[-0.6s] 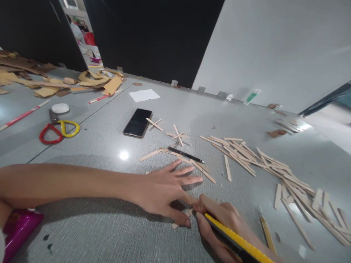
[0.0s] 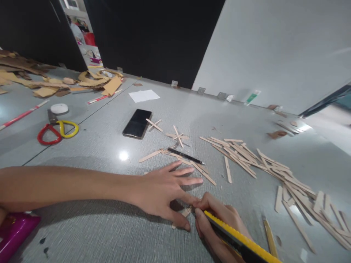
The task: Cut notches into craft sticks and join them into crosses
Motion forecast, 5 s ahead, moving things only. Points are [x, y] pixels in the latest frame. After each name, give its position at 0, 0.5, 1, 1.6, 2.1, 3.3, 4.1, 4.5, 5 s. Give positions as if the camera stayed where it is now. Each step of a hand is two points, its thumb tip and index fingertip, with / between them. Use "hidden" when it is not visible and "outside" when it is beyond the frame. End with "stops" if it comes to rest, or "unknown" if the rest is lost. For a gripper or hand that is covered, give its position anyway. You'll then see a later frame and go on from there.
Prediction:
yellow and black utility knife: [237, 238] [234, 240] [235, 236] [224, 234] [220, 232] [221, 235] [225, 232] [220, 235] [226, 232]
left hand: [192, 239]/[206, 209] [191, 240]/[201, 212] [192, 241]/[206, 210] [187, 232]/[207, 203] [188, 234]/[206, 204] [189, 224]/[206, 200] [187, 235]/[206, 200] [187, 235]/[204, 200] [190, 238]/[208, 199]
right hand: [196, 207]/[196, 220] [194, 209]/[192, 218] [200, 222]/[195, 214] [203, 223]/[199, 218] [201, 220]/[192, 206] [204, 222]/[198, 222] [203, 213]/[196, 211] [196, 221]/[195, 223] [203, 212]/[198, 212]

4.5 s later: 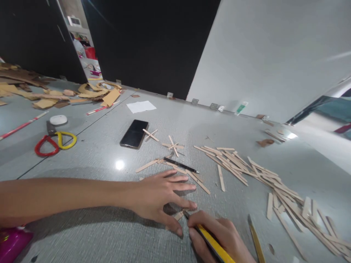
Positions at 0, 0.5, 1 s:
right hand: [190, 230]/[189, 232] [196, 221]/[192, 221] [195, 221]/[186, 217]

